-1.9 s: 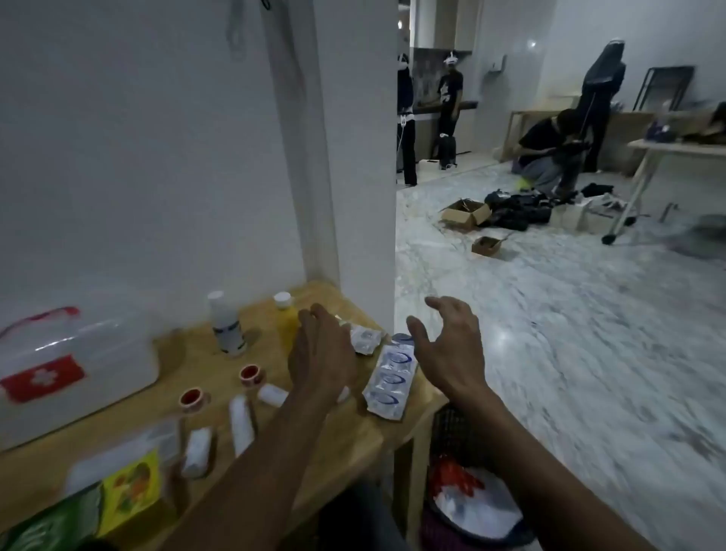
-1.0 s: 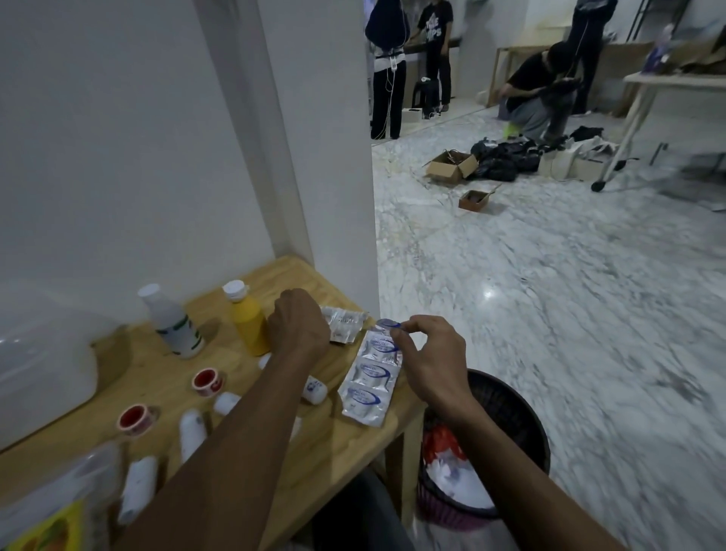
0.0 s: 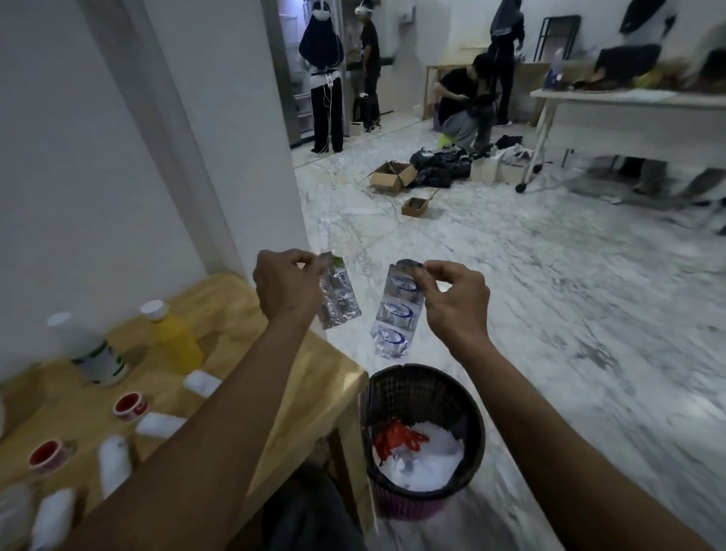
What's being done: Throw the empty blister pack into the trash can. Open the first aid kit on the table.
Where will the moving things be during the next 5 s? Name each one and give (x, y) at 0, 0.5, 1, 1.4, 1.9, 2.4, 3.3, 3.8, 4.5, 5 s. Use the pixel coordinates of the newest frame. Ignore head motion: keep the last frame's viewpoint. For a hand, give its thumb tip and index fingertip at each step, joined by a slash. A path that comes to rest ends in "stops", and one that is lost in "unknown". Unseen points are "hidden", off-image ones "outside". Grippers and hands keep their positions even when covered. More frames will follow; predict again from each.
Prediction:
small silver blister pack: (337, 293) (418, 342) (413, 405) (421, 461) (421, 461) (421, 461) hidden hidden hidden hidden
silver blister pack with blue ovals: (398, 310) (464, 352) (446, 395) (439, 429) (439, 429) hidden hidden hidden hidden hidden
left hand: (330, 252)/(320, 258) (420, 311)/(416, 310) (419, 370)/(414, 370) (417, 376)/(396, 365) (431, 352)/(407, 341) (454, 314)/(417, 296) outside outside outside outside
right hand: (417, 266)/(418, 269) (471, 319)/(472, 324) (452, 370)/(452, 374) (438, 376)/(449, 374) (455, 349)/(464, 344) (486, 306)/(480, 301) outside outside outside outside

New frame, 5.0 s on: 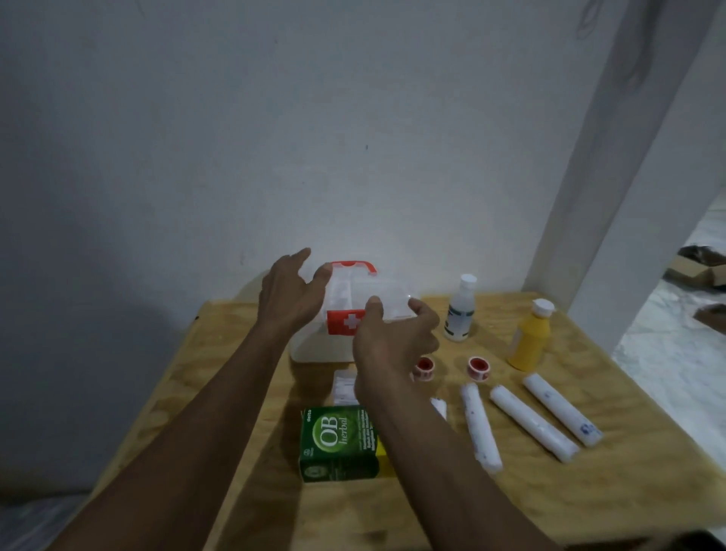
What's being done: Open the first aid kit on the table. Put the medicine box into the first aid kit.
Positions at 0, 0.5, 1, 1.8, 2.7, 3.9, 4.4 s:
left hand: (326, 260)/(306, 247) (325, 267)/(306, 255) (325, 267)/(307, 254) (298, 252)/(274, 254) (326, 295)/(294, 270) (327, 296)/(297, 274) (329, 296)/(299, 276)
right hand: (376, 299)/(412, 299) (364, 309)/(398, 307) (347, 318)/(354, 305) (351, 227)/(359, 216) (352, 171)/(357, 159) (373, 439)/(369, 387) (373, 468)/(363, 406)

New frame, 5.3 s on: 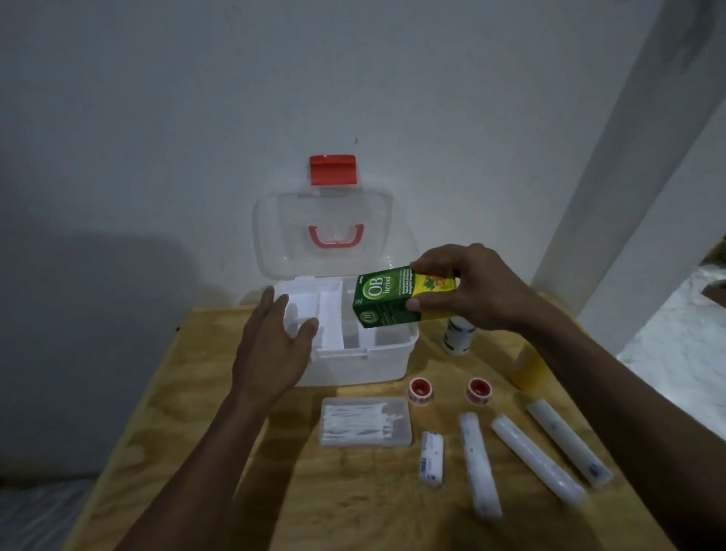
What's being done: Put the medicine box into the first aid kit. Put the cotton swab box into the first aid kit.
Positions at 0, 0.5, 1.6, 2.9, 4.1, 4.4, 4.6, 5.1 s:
green and yellow medicine box: (404, 294) (371, 319) (363, 333) (353, 338) stops
clear cotton swab box: (365, 421) (365, 421) (365, 421) (365, 421) (366, 423) (365, 420) (369, 420) (399, 318)
left hand: (313, 315)/(285, 288) (314, 315)/(287, 289) (315, 316)/(290, 293) (314, 316)/(290, 296) (313, 316)/(288, 300) (314, 317)/(289, 301) stops
right hand: (410, 299)/(411, 266) (365, 322)/(363, 292) (367, 341)/(349, 311) (331, 316)/(336, 269) (378, 442)/(384, 387) (372, 451)/(376, 390) (378, 446)/(378, 387) (414, 336)/(419, 286)

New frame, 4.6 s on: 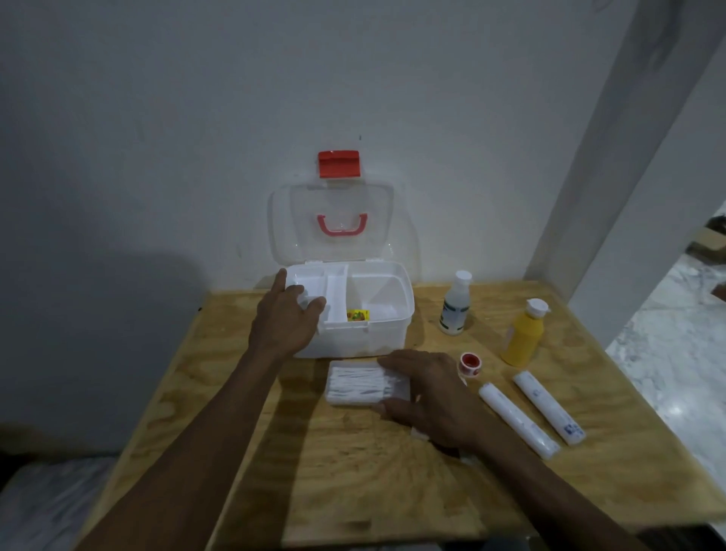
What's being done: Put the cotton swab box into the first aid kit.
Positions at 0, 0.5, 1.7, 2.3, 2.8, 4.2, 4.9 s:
clear cotton swab box: (369, 384) (395, 292) (370, 292) (365, 293) (361, 291) hidden hidden
right hand: (375, 403)/(377, 355) (406, 305)/(413, 264) (365, 305)/(365, 271) (371, 304)/(371, 276) (364, 286)/(368, 267) (342, 281)/(353, 259) (340, 278)/(350, 246)

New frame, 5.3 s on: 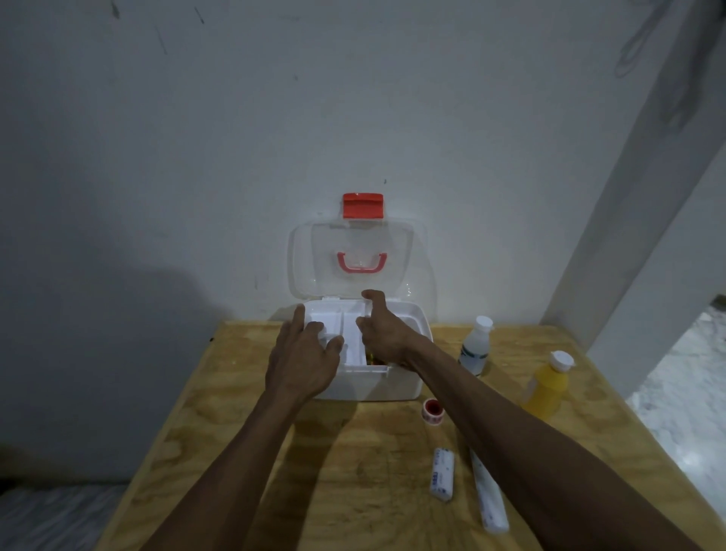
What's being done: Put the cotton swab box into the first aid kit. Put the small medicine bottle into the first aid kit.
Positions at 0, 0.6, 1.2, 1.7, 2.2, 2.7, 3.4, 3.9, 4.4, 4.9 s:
red and white tape roll: (432, 411) (432, 411) (432, 411) (436, 408) (432, 408) (431, 410) (307, 320) (313, 316) (311, 323) (309, 324)
red and white tape roll: (487, 416) (487, 416) (487, 416) (487, 412) (484, 412) (486, 404) (355, 310) (328, 309) (328, 316) (329, 318)
left hand: (339, 334)/(322, 322) (335, 331)/(321, 320) (379, 345)/(363, 326) (446, 412)/(440, 406) (443, 415)/(438, 409) (437, 420)/(436, 418) (312, 322)/(307, 319) (314, 320)/(308, 311) stops
right hand: (355, 327)/(363, 288) (356, 323)/(365, 290) (474, 320)/(474, 310) (490, 410)/(492, 408) (489, 412)/(487, 414) (490, 406)/(491, 410) (351, 309)/(355, 312) (323, 304)/(326, 305) (324, 311)/(329, 307) (328, 309)/(332, 305)

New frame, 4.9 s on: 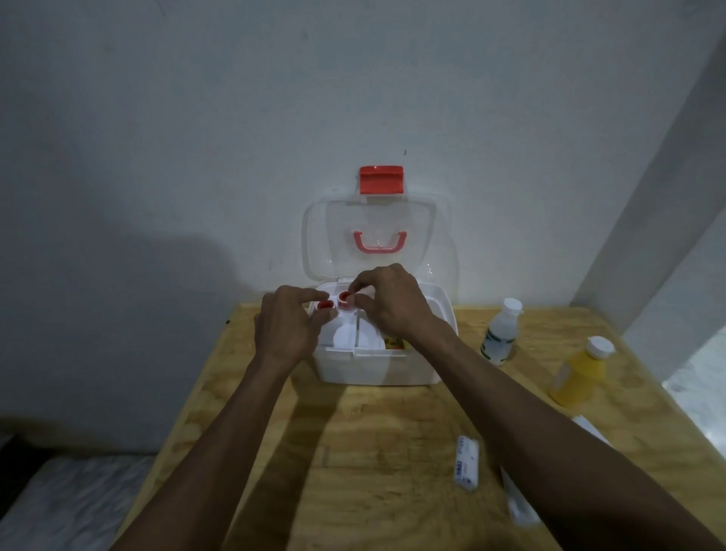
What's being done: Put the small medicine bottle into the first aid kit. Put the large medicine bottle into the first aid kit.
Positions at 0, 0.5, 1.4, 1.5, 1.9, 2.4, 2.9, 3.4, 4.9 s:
white medicine bottle with green label: (501, 332) (502, 328) (504, 322) (504, 323) (506, 326) (531, 323) (434, 271) (413, 289) (406, 319)
yellow medicine bottle with white cap: (581, 374) (581, 374) (580, 372) (580, 371) (580, 369) (589, 348) (502, 283) (441, 296) (431, 323)
left hand: (333, 303)/(324, 294) (399, 320)/(387, 297) (526, 317)/(512, 297) (526, 314)/(510, 298) (526, 314)/(514, 299) (552, 299)/(535, 278) (452, 234)/(434, 218) (423, 255)/(409, 242) (411, 295)/(409, 277)
right hand: (345, 292)/(349, 287) (460, 318)/(458, 308) (593, 348)/(605, 336) (594, 348)/(605, 335) (591, 345)/(603, 332) (611, 319)/(620, 305) (515, 241)/(520, 230) (448, 261)/(453, 252) (436, 306)/(442, 293)

